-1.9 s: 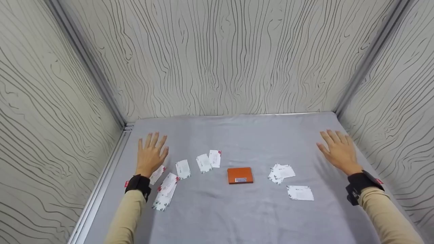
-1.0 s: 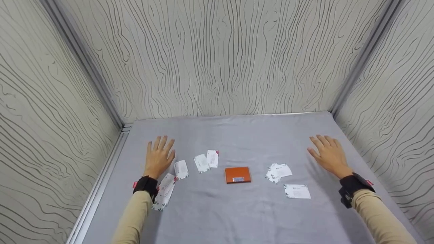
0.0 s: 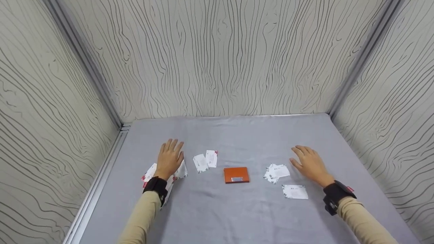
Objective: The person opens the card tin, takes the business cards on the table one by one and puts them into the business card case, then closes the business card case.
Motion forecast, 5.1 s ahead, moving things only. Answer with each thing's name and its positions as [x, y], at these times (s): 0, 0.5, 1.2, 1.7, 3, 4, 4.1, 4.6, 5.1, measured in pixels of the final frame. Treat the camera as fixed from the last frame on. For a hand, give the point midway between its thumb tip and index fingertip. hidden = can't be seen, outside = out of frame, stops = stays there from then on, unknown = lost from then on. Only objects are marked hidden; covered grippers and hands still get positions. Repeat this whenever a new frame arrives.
left hand: [188, 153] [196, 155] [207, 161] [217, 168] [234, 182] [234, 182] [234, 181] [232, 173] [233, 171]
right hand: [296, 159] [285, 166] [272, 173] [259, 179] [253, 185] stops

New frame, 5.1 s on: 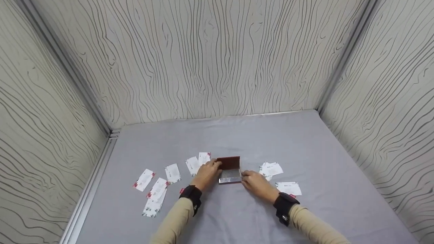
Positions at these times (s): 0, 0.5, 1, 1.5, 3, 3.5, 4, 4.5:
left hand: [226, 172] [228, 177] [228, 178] [228, 180] [228, 185] stops
right hand: [247, 186] [247, 186] [247, 186] [247, 186] [249, 186] [255, 182] [271, 175] [277, 174]

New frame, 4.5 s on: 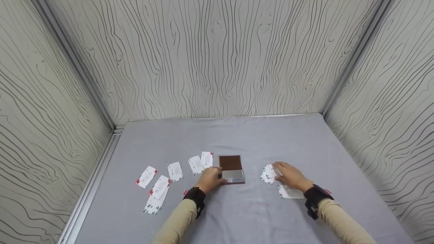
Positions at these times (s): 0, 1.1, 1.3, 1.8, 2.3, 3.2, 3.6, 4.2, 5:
white business card with green leaves: [273, 170] [274, 171] [275, 171] [275, 171] [275, 170] [266, 169] [251, 165] [235, 166] [233, 173]
right hand: [280, 177] [283, 176] [283, 176] [284, 178] [284, 177] [275, 169] [262, 168] [248, 170] [243, 174]

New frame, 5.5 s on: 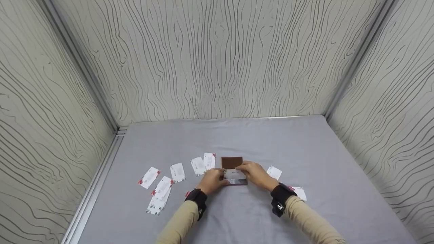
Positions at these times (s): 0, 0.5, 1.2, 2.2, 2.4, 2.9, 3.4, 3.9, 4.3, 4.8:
right hand: [244, 176] [242, 180] [242, 181] [254, 182] [261, 182] [275, 186] [286, 190] [292, 196] stops

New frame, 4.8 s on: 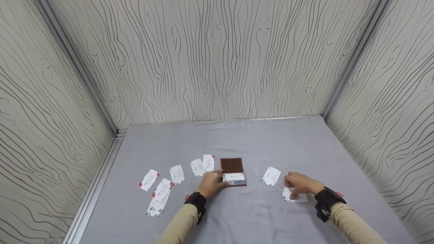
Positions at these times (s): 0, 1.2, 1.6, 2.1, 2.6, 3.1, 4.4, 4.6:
white business card with green leaves: [295, 195] [277, 181] [263, 176] [246, 171] [235, 171] [234, 174] [231, 176] [231, 177]
right hand: [295, 198] [279, 179] [267, 174] [253, 171] [243, 171] [240, 174] [237, 184] [238, 184]

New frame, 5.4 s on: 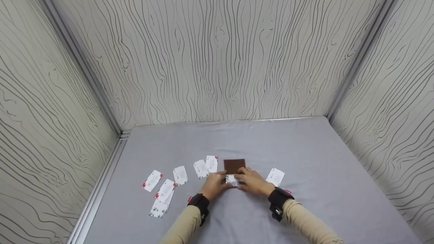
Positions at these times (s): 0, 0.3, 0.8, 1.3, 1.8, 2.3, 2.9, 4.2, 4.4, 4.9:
right hand: [241, 187] [243, 188] [249, 185] [258, 183] [269, 183] [278, 183] [280, 184] [284, 172] [282, 170] [279, 170]

